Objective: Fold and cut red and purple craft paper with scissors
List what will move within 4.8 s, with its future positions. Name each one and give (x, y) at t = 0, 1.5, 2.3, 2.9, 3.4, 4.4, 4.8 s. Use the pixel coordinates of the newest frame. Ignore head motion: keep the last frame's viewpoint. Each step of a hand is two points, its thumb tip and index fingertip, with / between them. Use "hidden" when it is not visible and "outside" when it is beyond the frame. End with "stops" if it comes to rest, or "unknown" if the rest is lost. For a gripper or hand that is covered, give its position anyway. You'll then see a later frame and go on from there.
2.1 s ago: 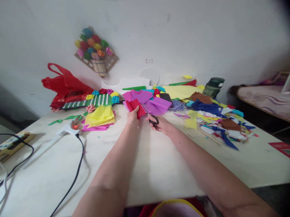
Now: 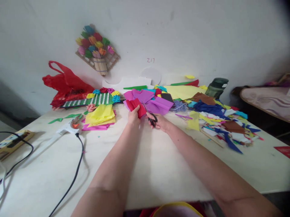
black-handled scissors: (149, 115) (150, 116) (149, 113) (149, 114) (155, 123) (152, 126) (152, 126)
right hand: (147, 113)/(146, 118) (146, 115)/(148, 120) (146, 111)/(148, 118) (146, 113)/(149, 118) (155, 130)/(157, 128) (139, 97)/(139, 96) (140, 101)/(144, 101)

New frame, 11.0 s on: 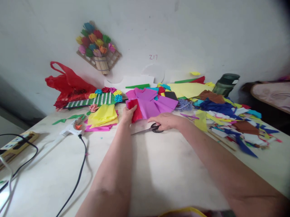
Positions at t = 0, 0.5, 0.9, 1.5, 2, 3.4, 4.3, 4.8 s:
black-handled scissors: (150, 129) (159, 110) (156, 116) (153, 116) (149, 116) stops
right hand: (159, 129)/(148, 124) (163, 117)/(158, 113) (155, 115)/(157, 120) (151, 114)/(154, 120) (147, 112)/(149, 119) stops

